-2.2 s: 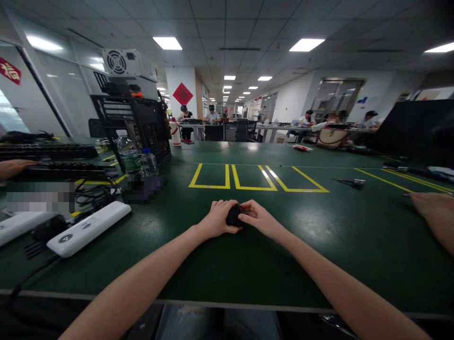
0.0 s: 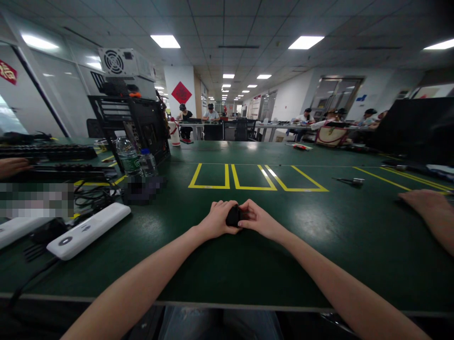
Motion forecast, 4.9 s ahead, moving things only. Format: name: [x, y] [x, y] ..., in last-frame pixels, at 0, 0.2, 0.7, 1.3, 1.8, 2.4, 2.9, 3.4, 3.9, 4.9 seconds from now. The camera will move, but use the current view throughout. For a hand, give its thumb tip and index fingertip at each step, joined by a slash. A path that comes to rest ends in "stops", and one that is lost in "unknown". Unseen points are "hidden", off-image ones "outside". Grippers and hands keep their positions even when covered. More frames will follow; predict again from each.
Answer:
right hand: [240, 224]/[240, 212] [241, 221]/[240, 212] [241, 226]/[241, 212] [242, 226]/[241, 212] [240, 219]/[239, 210] [241, 215]/[239, 210] [241, 226]/[242, 212] [241, 224]/[241, 211] [241, 222]/[240, 212] [242, 220]/[241, 210]

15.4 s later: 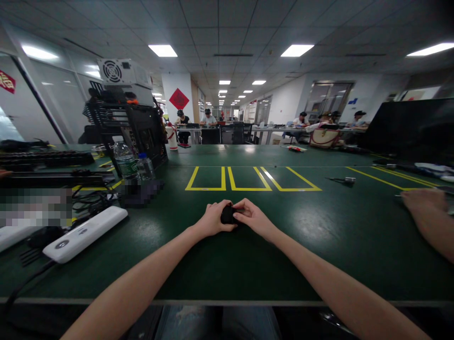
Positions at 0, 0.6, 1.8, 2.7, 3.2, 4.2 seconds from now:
black computer mouse: [228, 214] [228, 215] [228, 214] [228, 213] [227, 213] [206, 225]
left hand: [236, 227]/[234, 205] [236, 227]/[234, 205] [235, 227]/[234, 206] [236, 227]/[235, 205] [234, 225]/[233, 206] [212, 236]/[211, 216]
right hand: [236, 215]/[235, 209] [236, 216]/[235, 209] [235, 219]/[234, 208] [236, 218]/[233, 207] [237, 220]/[234, 211] [218, 228]/[213, 218]

